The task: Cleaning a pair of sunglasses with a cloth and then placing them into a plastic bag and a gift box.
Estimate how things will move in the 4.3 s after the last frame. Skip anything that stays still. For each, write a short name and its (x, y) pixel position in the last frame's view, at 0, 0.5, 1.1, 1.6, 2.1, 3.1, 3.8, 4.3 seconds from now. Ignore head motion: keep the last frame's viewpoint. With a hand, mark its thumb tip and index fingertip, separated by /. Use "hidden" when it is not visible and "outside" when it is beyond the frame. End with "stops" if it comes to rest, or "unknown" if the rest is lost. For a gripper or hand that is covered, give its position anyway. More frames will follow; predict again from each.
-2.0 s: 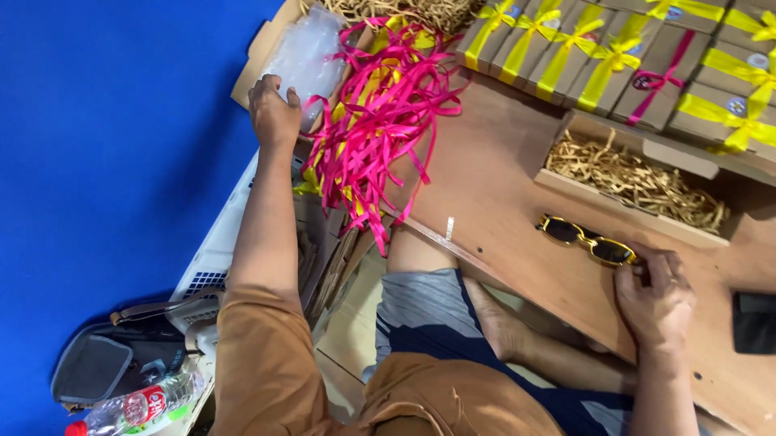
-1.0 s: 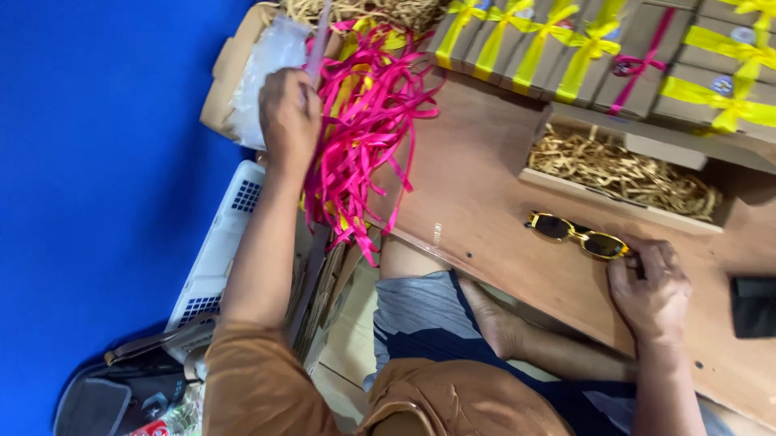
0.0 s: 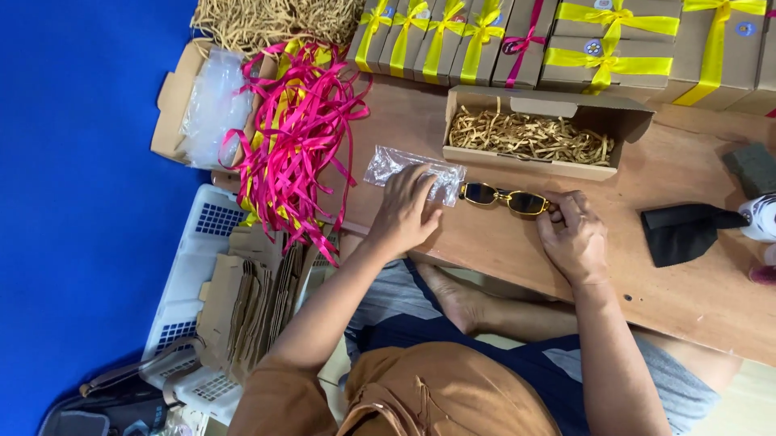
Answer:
gold-framed sunglasses: (504, 199) (504, 198) (508, 195) (515, 194) (505, 202) (483, 204) (474, 200) (497, 198)
small clear plastic bag: (415, 174) (413, 181) (413, 188) (423, 190) (445, 199) (465, 198) (479, 199) (510, 199)
left hand: (438, 210)/(438, 178) (446, 215)/(448, 162) (450, 210)/(447, 167) (463, 213)/(461, 171) (486, 221)/(487, 181) (506, 225)/(514, 187) (514, 217)/(531, 178) (474, 200)/(462, 163)
right hand: (546, 214)/(546, 195) (545, 214)/(545, 197) (551, 210)/(551, 194) (555, 209)/(555, 192) (546, 213)/(546, 194) (520, 218)/(524, 197) (518, 202)/(514, 209) (560, 215)/(562, 226)

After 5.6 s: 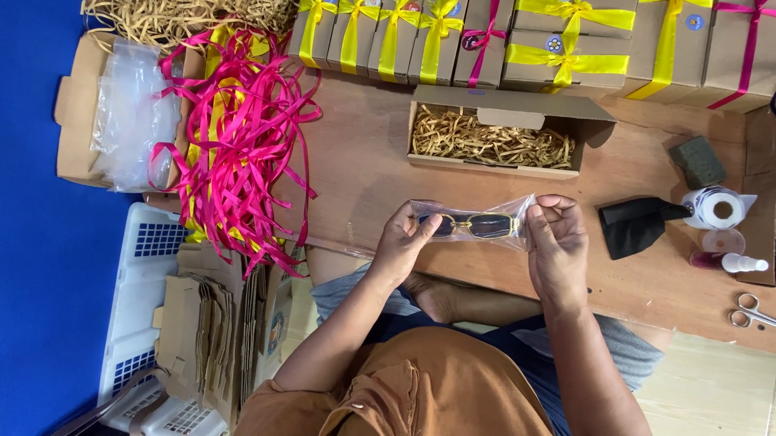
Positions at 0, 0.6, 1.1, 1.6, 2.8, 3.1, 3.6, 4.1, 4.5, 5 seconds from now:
gold-framed sunglasses: (466, 225) (465, 221) (461, 218) (502, 152) (460, 134) stops
small clear plastic bag: (473, 224) (467, 220) (464, 215) (503, 151) (460, 134) (460, 134) (458, 134) (460, 136) (459, 133) (455, 131)
left hand: (439, 213)/(438, 204) (439, 216)/(435, 208) (437, 213)/(429, 201) (417, 189)/(411, 172) (429, 188)/(428, 157) (429, 189)/(427, 157) (430, 189)/(427, 157) (431, 190)/(429, 157) (442, 184)/(435, 146) (441, 182)/(439, 149)
right hand: (536, 205)/(543, 202) (527, 222)/(512, 200) (506, 215)/(513, 198) (550, 155)/(558, 149) (505, 135)/(512, 141) (504, 137)/(514, 144) (489, 136)/(504, 140) (482, 144)/(502, 150) (493, 141)/(498, 130) (483, 150)/(490, 132)

